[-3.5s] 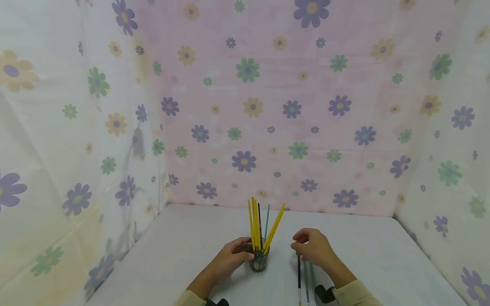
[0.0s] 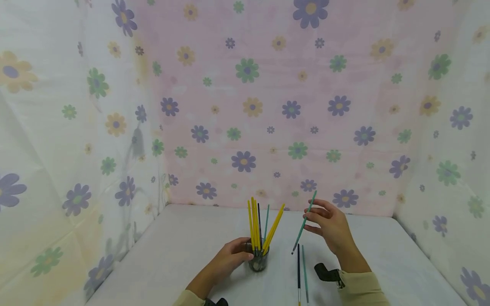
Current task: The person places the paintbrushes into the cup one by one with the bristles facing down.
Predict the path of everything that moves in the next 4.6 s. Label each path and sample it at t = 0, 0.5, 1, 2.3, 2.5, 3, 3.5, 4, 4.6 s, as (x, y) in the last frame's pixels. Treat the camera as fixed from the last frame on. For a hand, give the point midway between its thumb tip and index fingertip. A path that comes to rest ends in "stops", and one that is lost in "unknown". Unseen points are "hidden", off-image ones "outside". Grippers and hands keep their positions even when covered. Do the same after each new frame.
teal paintbrush: (304, 223) (294, 217) (280, 226) (270, 240) stops
thin teal paintbrush: (305, 274) (305, 274) (305, 274) (305, 274) (305, 274) (305, 274) (305, 274) (308, 274) (317, 275)
right hand: (302, 207) (294, 207) (280, 215) (268, 230) (269, 229) (283, 237) (295, 253) (305, 258) (309, 259)

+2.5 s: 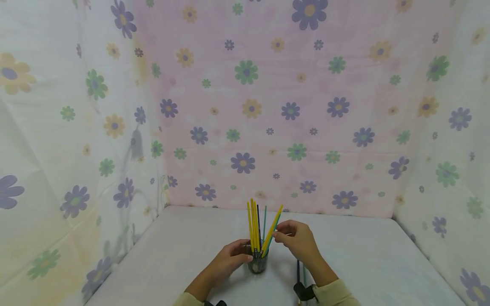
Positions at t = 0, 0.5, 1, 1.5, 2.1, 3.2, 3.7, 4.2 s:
thin teal paintbrush: (304, 276) (304, 276) (304, 276) (308, 276) (317, 277) (320, 264) (314, 249) (304, 235)
right hand: (269, 231) (283, 239) (295, 255) (304, 259) (309, 260) (311, 244) (308, 226) (298, 216)

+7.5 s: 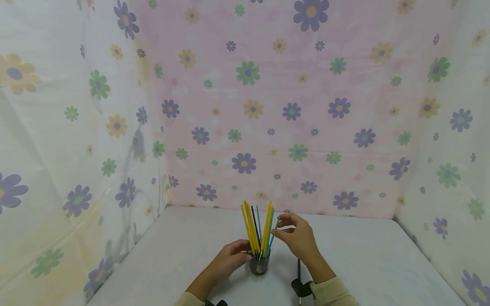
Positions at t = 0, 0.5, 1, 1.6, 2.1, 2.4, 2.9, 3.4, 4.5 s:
dark navy paintbrush: (299, 276) (299, 276) (299, 276) (299, 276) (301, 278) (304, 276) (307, 270) (305, 255) (291, 219)
right hand: (270, 223) (280, 222) (292, 241) (294, 258) (296, 261) (298, 258) (298, 249) (297, 230) (292, 208)

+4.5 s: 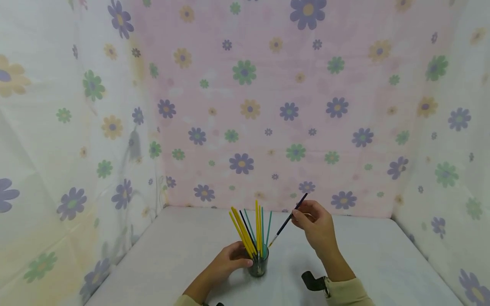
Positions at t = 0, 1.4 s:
dark navy paintbrush: (288, 220) (272, 239)
right hand: (289, 209) (271, 225)

